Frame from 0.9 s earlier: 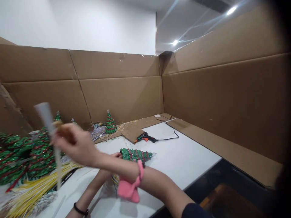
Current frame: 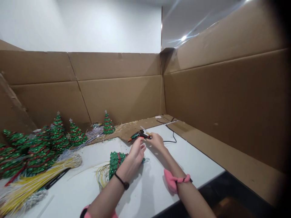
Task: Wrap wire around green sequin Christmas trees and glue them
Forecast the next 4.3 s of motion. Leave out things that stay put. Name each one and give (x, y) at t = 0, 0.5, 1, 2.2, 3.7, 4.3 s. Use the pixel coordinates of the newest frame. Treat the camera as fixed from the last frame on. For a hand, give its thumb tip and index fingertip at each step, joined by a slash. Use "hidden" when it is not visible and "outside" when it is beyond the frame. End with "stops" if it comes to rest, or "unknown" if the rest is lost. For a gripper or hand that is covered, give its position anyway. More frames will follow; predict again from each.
hot glue gun with orange nozzle: (139, 135) (129, 130) (133, 126) (138, 122) (144, 123) (143, 126)
long translucent glue stick: (145, 131) (146, 126) (168, 127) (173, 128) (154, 125) (154, 123)
left hand: (144, 138)/(144, 138) (138, 130)/(139, 130) (137, 130)/(139, 133) (141, 130)/(142, 131) (152, 139)/(150, 133) (102, 156)/(109, 157)
right hand: (147, 139)/(149, 138) (147, 128)/(145, 129) (160, 125)/(154, 122) (163, 124)/(157, 122) (144, 129)/(147, 126) (147, 132)/(148, 127)

